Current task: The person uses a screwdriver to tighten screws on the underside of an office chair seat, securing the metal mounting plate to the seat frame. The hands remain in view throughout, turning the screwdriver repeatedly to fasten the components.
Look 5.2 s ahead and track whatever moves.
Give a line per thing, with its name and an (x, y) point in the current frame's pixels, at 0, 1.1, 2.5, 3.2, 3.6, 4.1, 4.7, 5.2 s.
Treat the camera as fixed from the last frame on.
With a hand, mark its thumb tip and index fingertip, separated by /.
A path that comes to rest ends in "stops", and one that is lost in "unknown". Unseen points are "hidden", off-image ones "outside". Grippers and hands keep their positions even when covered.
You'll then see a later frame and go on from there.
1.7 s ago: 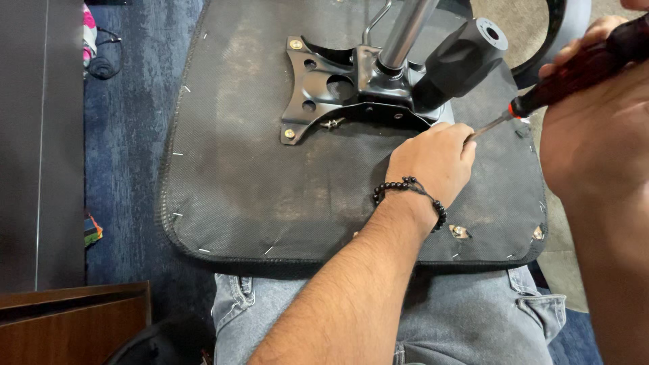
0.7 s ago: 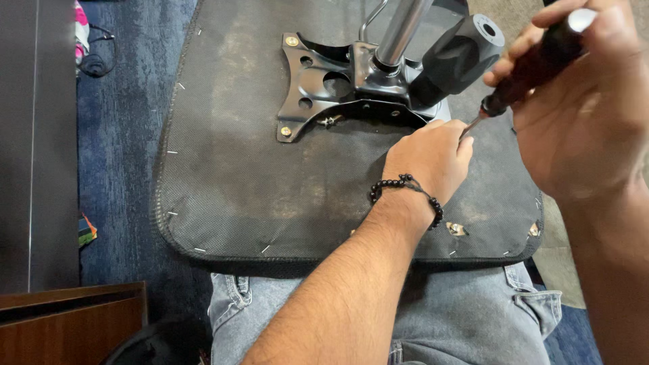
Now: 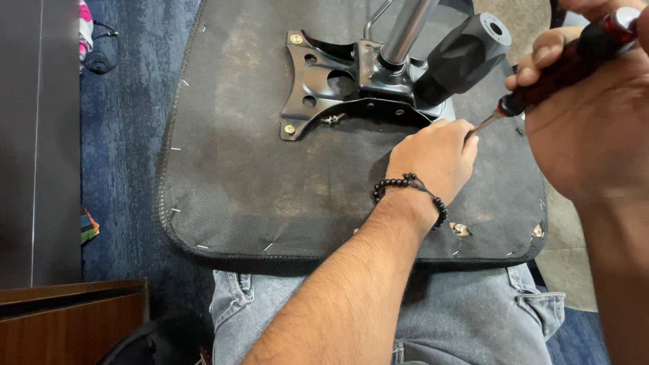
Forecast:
right hand: (646, 42)/(569, 48) (614, 48)/(585, 79) (648, 52)/(595, 63) (635, 49)/(581, 72) (644, 51)/(602, 55) (648, 47)/(623, 41) (644, 48)/(609, 50) (648, 51)/(616, 49)

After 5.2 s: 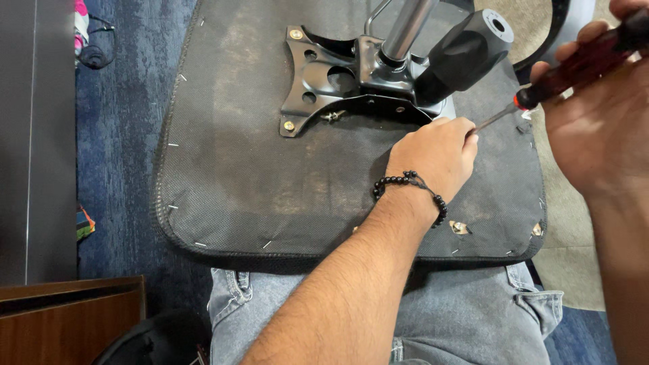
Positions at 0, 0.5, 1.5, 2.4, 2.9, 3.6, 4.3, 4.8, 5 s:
screwdriver with red and black handle: (556, 81) (554, 88) (555, 91) (558, 101) (550, 85) (558, 91) (551, 102) (542, 89) (543, 100)
right hand: outside/(618, 49) (648, 50)/(598, 63) (634, 56)/(597, 71) (636, 47)/(585, 79) (641, 54)/(589, 68) outside/(593, 78) (610, 50)/(581, 73) (599, 56)/(571, 62) (567, 63)/(577, 71)

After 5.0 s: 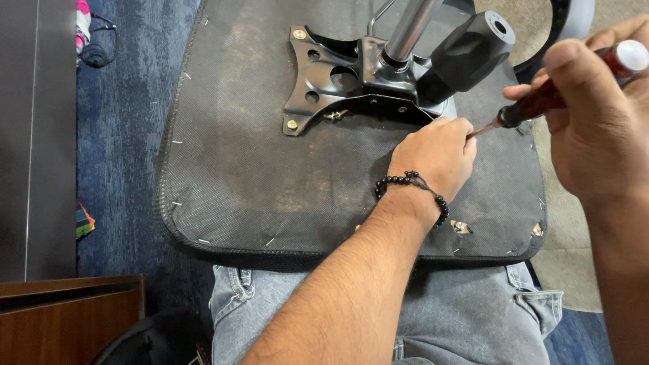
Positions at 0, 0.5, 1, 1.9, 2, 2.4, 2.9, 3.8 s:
screwdriver with red and black handle: (542, 99) (561, 101) (554, 87) (556, 88) (556, 90) (541, 84) (543, 98) (545, 116)
left hand: (474, 139)/(466, 138) (463, 141)/(466, 133) (462, 144)/(467, 131) (459, 139)/(467, 133) (461, 139)/(466, 135) (476, 137)/(464, 139) (475, 138)/(466, 140) (478, 142)/(469, 144)
right hand: (566, 62)/(576, 70) (619, 52)/(578, 83) (648, 76)/(571, 77) (640, 45)/(598, 56) (630, 57)/(593, 61) (583, 64)/(557, 46) (541, 58)/(557, 73) (613, 57)/(604, 111)

